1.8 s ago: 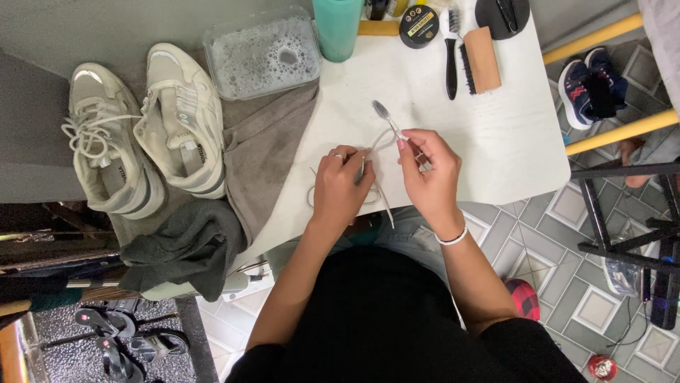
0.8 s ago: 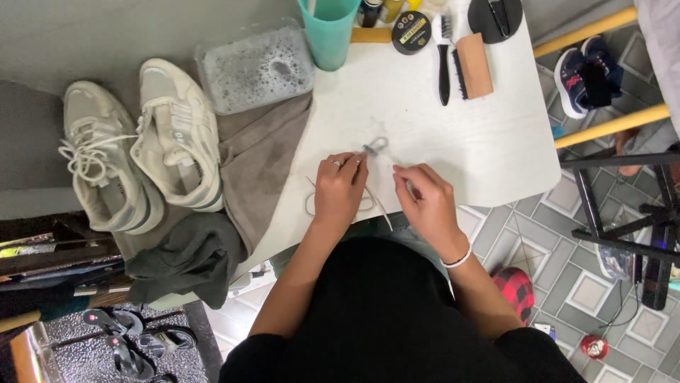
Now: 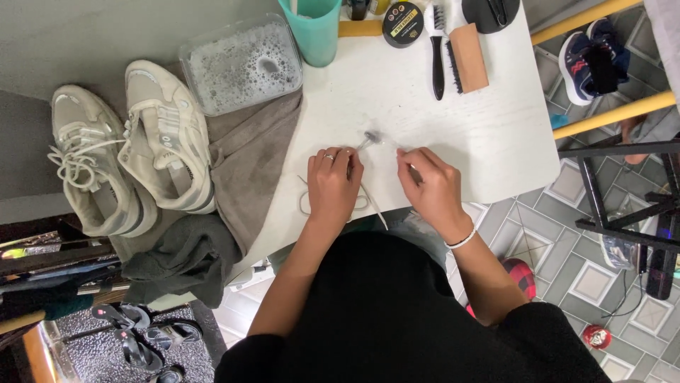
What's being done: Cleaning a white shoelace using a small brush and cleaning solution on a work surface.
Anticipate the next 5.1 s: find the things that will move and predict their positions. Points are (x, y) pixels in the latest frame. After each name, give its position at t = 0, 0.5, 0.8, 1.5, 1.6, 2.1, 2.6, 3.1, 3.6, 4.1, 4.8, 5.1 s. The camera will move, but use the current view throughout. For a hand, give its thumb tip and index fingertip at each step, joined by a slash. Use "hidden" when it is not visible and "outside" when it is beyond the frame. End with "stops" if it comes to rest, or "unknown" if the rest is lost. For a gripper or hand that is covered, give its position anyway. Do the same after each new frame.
clear toothbrush with dark bristles: (396, 149) (390, 159) (391, 156) (396, 147) (382, 159) (393, 151) (398, 149) (392, 155) (385, 162) stops
right hand: (400, 156)/(398, 164) (394, 165)/(394, 173) (395, 164)/(394, 173) (399, 154)/(399, 165) (386, 165)/(387, 176) (398, 160)/(396, 168) (403, 158)/(400, 162) (399, 161)/(396, 171) (389, 168)/(389, 177) (389, 173)/(388, 182) (392, 168)/(390, 173) (388, 169)/(385, 174)

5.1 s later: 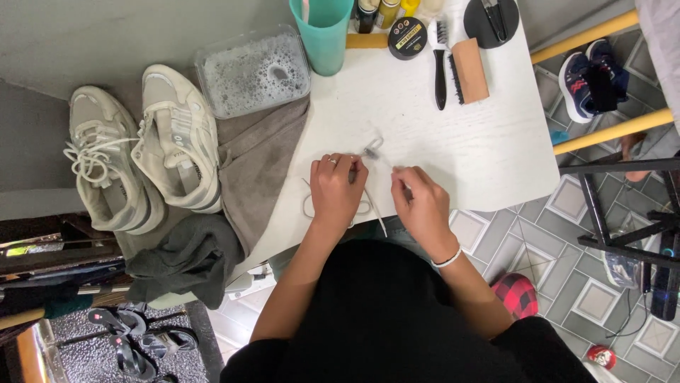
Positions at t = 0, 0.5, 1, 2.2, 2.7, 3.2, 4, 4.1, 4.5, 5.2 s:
clear toothbrush with dark bristles: (391, 166) (390, 160) (400, 152) (400, 153) (396, 161) (395, 164) (404, 165) (405, 162) (400, 164) (400, 157)
right hand: (395, 175)/(392, 180) (395, 171)/(392, 174) (405, 165)/(402, 166) (406, 165)/(404, 167) (404, 171)/(398, 174) (404, 173)/(396, 176) (412, 175)/(406, 174) (410, 172)/(404, 172) (405, 171)/(400, 174) (405, 165)/(402, 169)

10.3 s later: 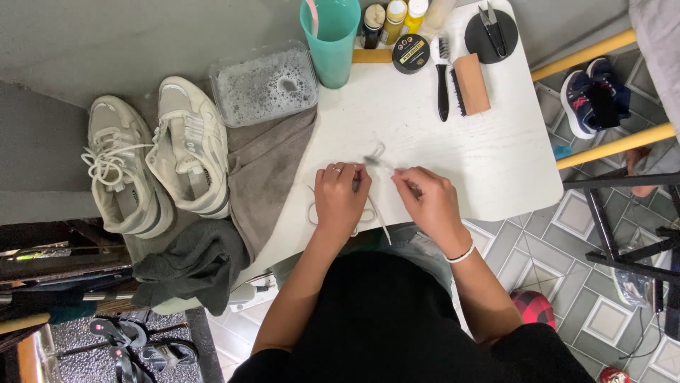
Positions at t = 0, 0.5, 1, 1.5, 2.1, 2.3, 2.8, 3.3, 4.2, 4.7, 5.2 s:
clear toothbrush with dark bristles: (394, 170) (397, 167) (401, 165) (405, 163) (402, 165) (397, 169) (400, 165) (404, 165) (382, 164) (372, 172) (397, 161)
white shoelace: (370, 198) (369, 198) (368, 198) (367, 198) (368, 198) (367, 197) (353, 200) (346, 195) (353, 189) stops
left hand: (363, 172)/(363, 170) (361, 172)/(362, 169) (361, 171)/(362, 169) (361, 171)/(362, 169) (361, 173)/(361, 170) (361, 172)/(361, 170) (348, 175)/(348, 170) (344, 166)/(345, 160) stops
right hand: (397, 177)/(396, 182) (400, 176)/(398, 179) (405, 173)/(403, 177) (408, 172)/(407, 173) (406, 174)/(404, 174) (400, 176)/(400, 179) (403, 172)/(402, 174) (407, 171)/(405, 172) (385, 172)/(382, 174) (376, 179)/(374, 183) (400, 168)/(400, 171)

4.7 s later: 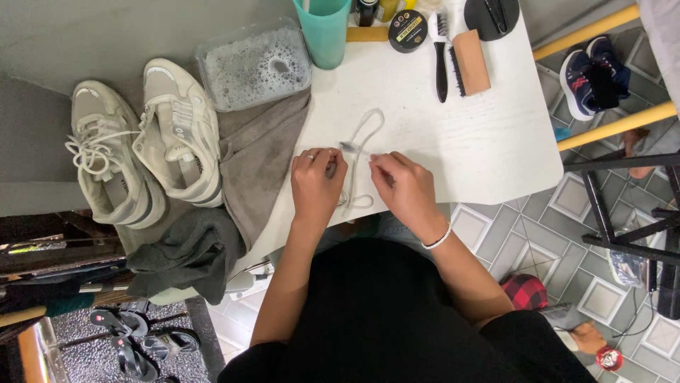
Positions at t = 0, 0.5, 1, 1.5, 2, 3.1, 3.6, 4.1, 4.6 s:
clear toothbrush with dark bristles: (371, 157) (397, 146) (399, 155) (391, 139) (400, 139) (403, 140) (409, 155) (400, 136) (402, 131)
white shoelace: (353, 170) (351, 173) (351, 177) (354, 195) (354, 195) (348, 192) (341, 177) (345, 174) (346, 174)
left hand: (338, 155)/(340, 153) (339, 155)/(339, 148) (349, 147)/(348, 139) (356, 150)/(356, 144) (355, 148)/(355, 144) (356, 145)/(356, 145) (363, 126)/(370, 119) (365, 124)/(365, 124) (363, 125)/(361, 128)
right hand: (374, 164)/(372, 169) (399, 153)/(399, 156) (403, 162)/(402, 163) (396, 146)/(394, 152) (405, 145)/(402, 153) (405, 146)/(405, 151) (411, 161)/(411, 163) (402, 143)/(399, 149) (404, 141)/(404, 142)

